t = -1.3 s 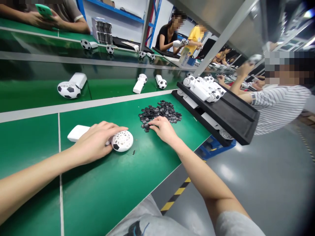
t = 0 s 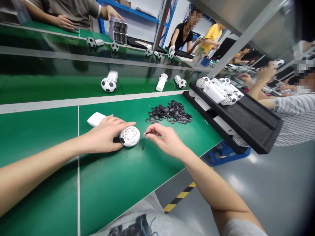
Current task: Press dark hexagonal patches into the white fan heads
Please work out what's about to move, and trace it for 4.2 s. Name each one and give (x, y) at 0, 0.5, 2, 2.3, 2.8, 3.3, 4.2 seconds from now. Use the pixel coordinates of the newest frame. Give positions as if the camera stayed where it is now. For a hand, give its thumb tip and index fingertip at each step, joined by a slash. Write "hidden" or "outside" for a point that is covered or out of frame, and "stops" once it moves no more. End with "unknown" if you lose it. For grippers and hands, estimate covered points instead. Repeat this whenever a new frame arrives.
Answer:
white soccer-ball handheld fan: (127, 136) (125, 135) (123, 135) (122, 137) (119, 134) (121, 136) (96, 138)
dark hexagonal patch: (145, 134) (134, 143) (120, 143) (119, 143) (119, 143) (113, 143) hidden
dark hexagonal patch: hidden hidden (142, 132) (138, 136) (130, 143) (124, 144) (102, 143)
dark hexagonal patch: hidden hidden hidden hidden hidden (153, 122) (128, 137)
left hand: (123, 141)/(136, 124) (135, 148)/(135, 125) (129, 150)/(138, 130) (126, 149)/(137, 130) (132, 146)/(136, 129) (126, 148)/(132, 134) (109, 149)/(117, 128)
right hand: (148, 135)/(145, 134) (137, 144)/(137, 143) (143, 131)/(141, 132) (136, 143)/(133, 145) (130, 144)/(136, 129) (152, 124)/(154, 124) (132, 138)/(131, 138)

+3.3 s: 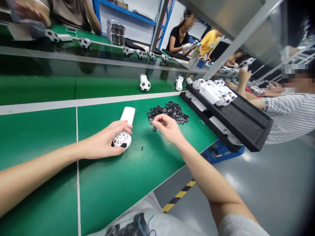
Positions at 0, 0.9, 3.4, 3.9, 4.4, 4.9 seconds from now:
white soccer-ball handheld fan: (123, 136) (99, 139) (86, 70) stops
white soccer-ball handheld fan: hidden hidden hidden hidden (56, 122) (116, 148)
dark hexagonal patch: (124, 145) (102, 145) hidden hidden hidden hidden
dark hexagonal patch: (152, 123) (128, 138) hidden hidden hidden hidden
dark hexagonal patch: hidden hidden (162, 125) (160, 125) (161, 125) (142, 131)
left hand: (126, 149)/(131, 135) (109, 150)/(117, 129) unknown
right hand: (151, 125)/(152, 125) (132, 138)/(131, 138) (164, 125)/(164, 124) (160, 125)/(159, 125) (163, 125)/(161, 126) (144, 131)/(143, 132)

